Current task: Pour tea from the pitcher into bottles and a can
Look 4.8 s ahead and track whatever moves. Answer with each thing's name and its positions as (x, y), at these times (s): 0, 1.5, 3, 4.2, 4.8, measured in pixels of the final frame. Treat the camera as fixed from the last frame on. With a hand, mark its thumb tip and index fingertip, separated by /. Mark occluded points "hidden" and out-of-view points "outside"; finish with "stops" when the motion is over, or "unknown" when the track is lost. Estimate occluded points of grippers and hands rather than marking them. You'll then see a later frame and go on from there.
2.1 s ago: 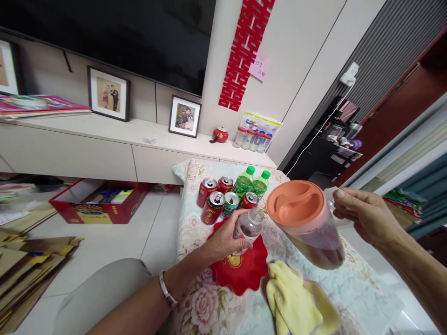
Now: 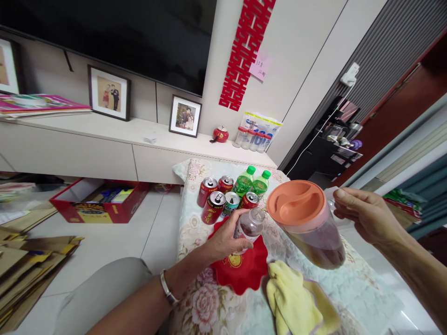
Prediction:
right hand: (332, 191)/(333, 203) (332, 190)/(339, 206) stops

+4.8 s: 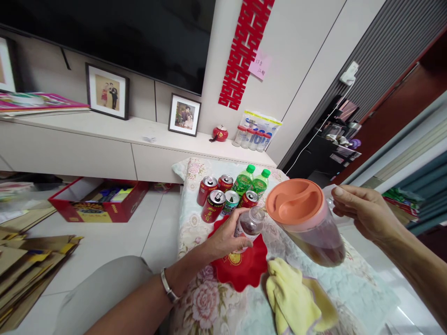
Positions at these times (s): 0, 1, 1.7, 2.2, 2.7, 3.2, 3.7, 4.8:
clear pitcher with orange lid: (305, 221) (302, 224) (302, 218) (288, 213) (299, 217) stops
small clear plastic bottle: (249, 226) (249, 226) (249, 227) (248, 230) (247, 231) (249, 232) (250, 233) (243, 234)
white bottle cap: hidden hidden hidden hidden hidden (290, 260) (302, 263) (267, 222)
left hand: (253, 246)/(250, 213) (253, 246)/(251, 213) (255, 244)/(249, 212) (251, 247)/(247, 214) (253, 248)/(249, 223) unknown
right hand: (329, 188)/(339, 206) (327, 192)/(341, 211) (335, 201)/(343, 221) (317, 209)/(309, 210) (308, 225)/(305, 223) (286, 260)/(290, 259) (299, 266)/(300, 255) (268, 230)/(258, 216)

